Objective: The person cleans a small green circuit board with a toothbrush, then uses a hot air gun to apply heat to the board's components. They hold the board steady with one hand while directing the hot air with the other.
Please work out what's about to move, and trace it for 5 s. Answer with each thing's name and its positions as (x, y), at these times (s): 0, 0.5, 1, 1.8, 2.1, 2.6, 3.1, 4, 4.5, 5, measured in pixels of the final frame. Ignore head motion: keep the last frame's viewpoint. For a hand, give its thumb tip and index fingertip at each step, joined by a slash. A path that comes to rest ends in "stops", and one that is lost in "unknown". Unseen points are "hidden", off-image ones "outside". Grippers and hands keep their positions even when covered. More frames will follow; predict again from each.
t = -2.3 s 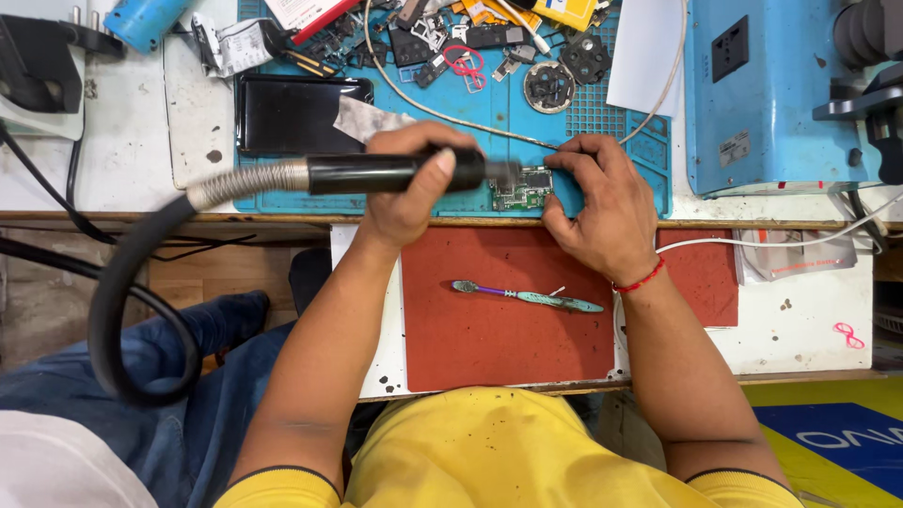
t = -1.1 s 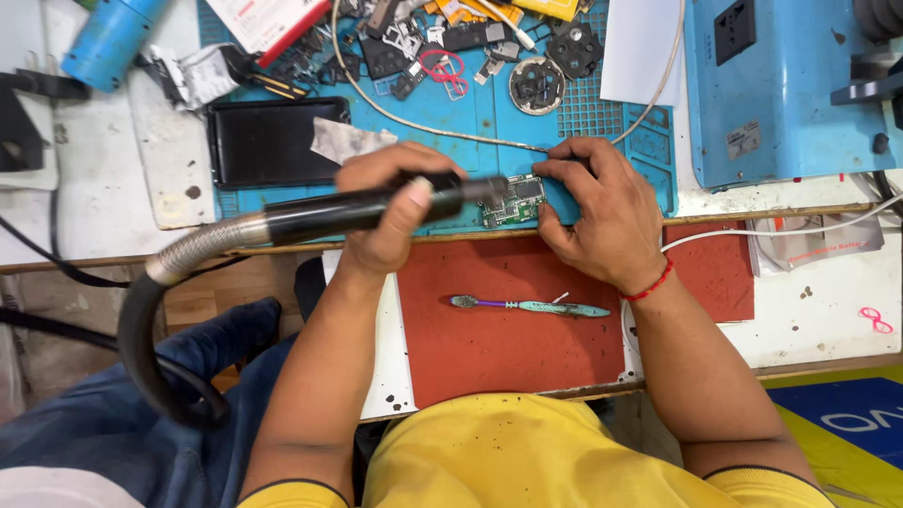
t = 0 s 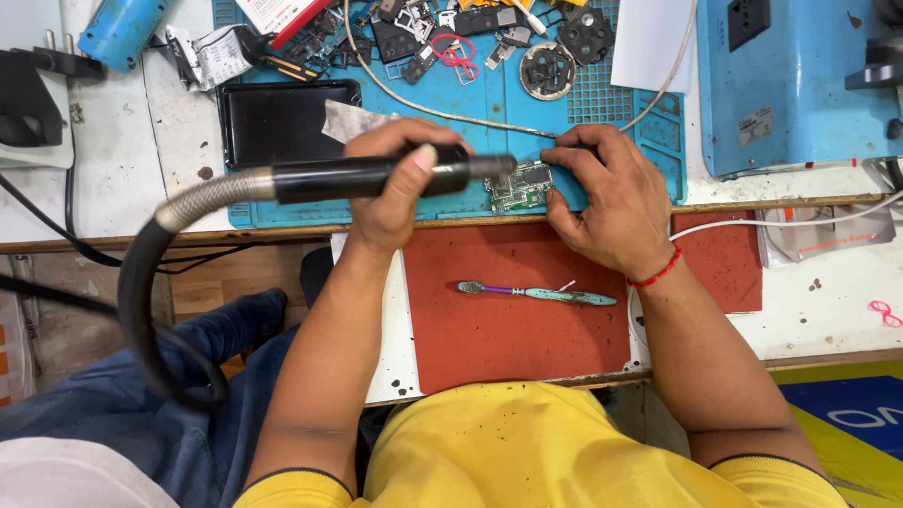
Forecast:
black hot air gun with hose: (353, 178) (373, 193) (356, 184) (357, 181) (369, 188) (379, 192) (376, 192) (360, 180) (356, 173) (361, 179)

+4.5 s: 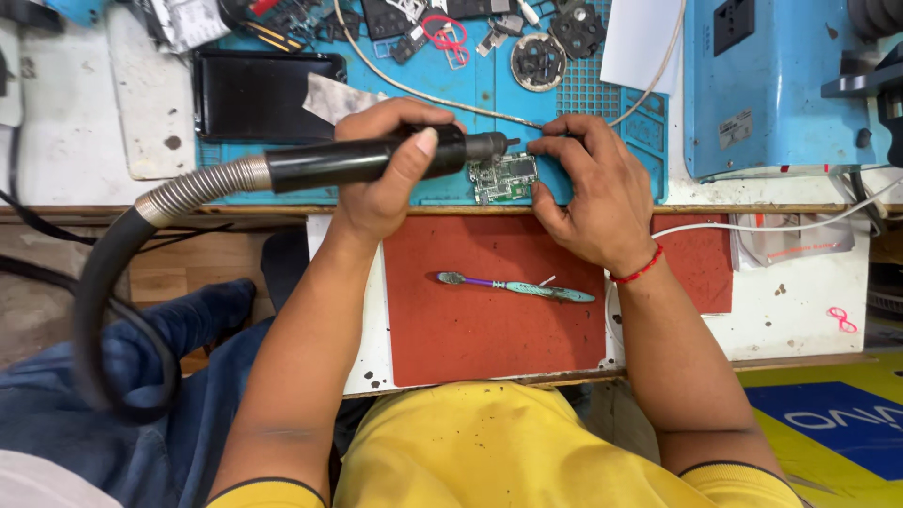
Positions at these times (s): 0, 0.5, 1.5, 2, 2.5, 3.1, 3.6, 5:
black hot air gun with hose: (350, 161) (354, 168) (365, 183) (355, 172) (362, 178) (345, 171) (350, 172) (354, 175)

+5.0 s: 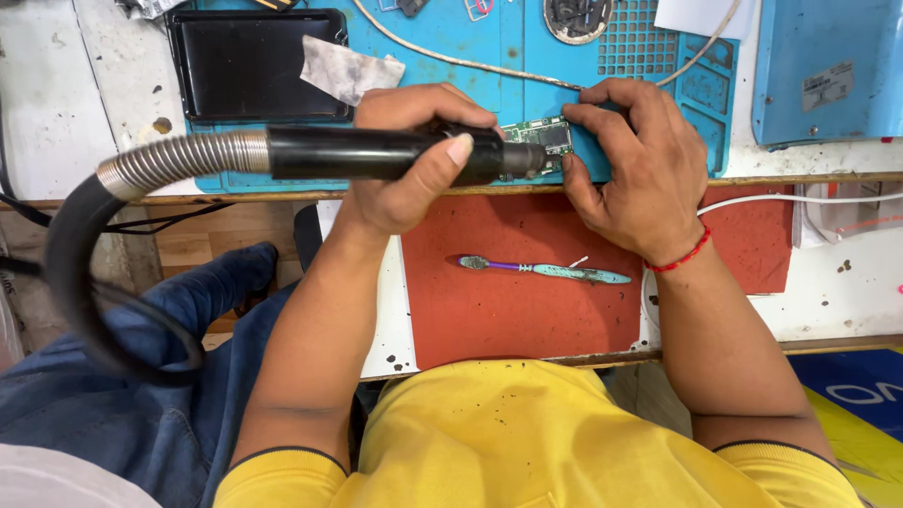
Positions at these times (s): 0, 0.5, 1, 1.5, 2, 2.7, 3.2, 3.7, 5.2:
black hot air gun with hose: (364, 154) (361, 156) (343, 150) (349, 147) (383, 157) (368, 153) (365, 145) (375, 152) (377, 144)

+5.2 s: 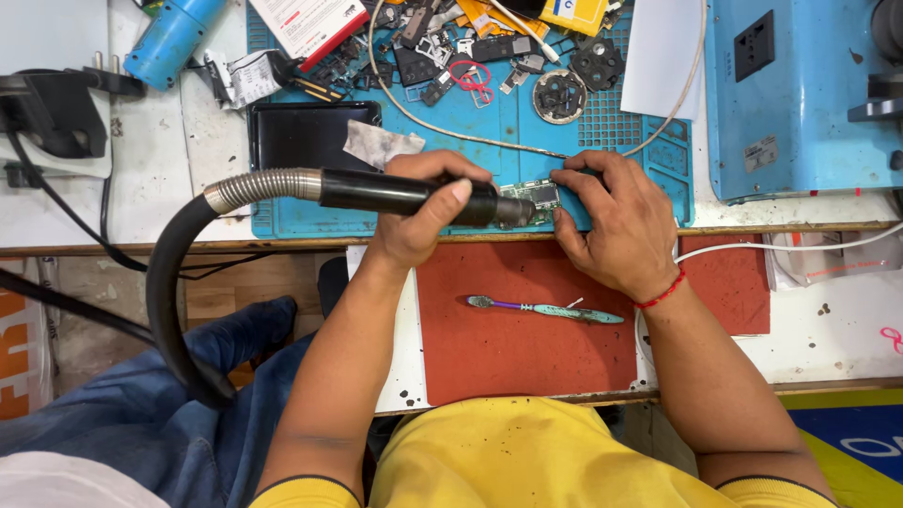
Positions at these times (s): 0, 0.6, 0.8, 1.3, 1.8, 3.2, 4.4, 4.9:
black hot air gun with hose: (392, 195) (385, 194) (387, 192) (395, 187) (382, 190) (377, 185) (387, 188) (393, 192)
left hand: (463, 184)/(481, 174) (463, 183)/(481, 172) (465, 183)/(482, 171) (464, 181)/(481, 171) (446, 174)/(467, 161) (452, 172)/(473, 163) stops

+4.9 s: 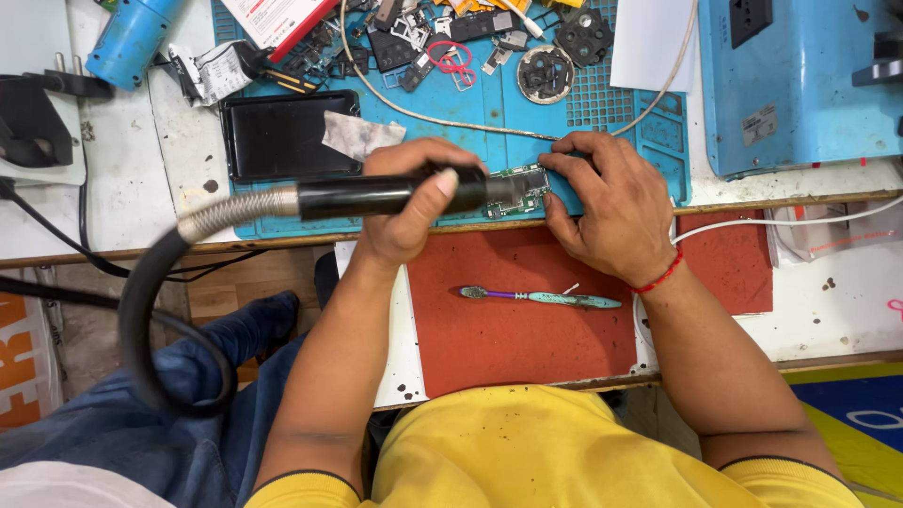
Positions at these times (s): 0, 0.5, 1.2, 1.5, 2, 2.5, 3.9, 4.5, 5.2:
black hot air gun with hose: (374, 196) (358, 190) (358, 198) (363, 199) (366, 203) (359, 199) (352, 195) (375, 203) (356, 196)
left hand: (441, 174)/(461, 160) (437, 168)/(457, 154) (436, 179)/(455, 162) (429, 181)/(452, 166) (432, 183)/(451, 171) (423, 180)/(445, 166) (435, 174)/(455, 161) (440, 183)/(457, 165) (426, 181)/(452, 168)

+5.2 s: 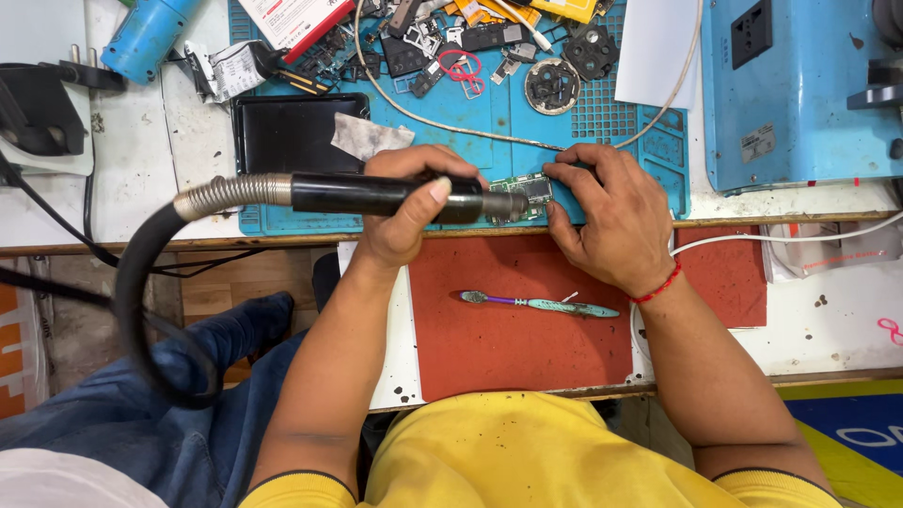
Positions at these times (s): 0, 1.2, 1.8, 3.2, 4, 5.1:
black hot air gun with hose: (370, 195) (360, 192) (377, 196) (354, 183) (351, 192) (339, 193)

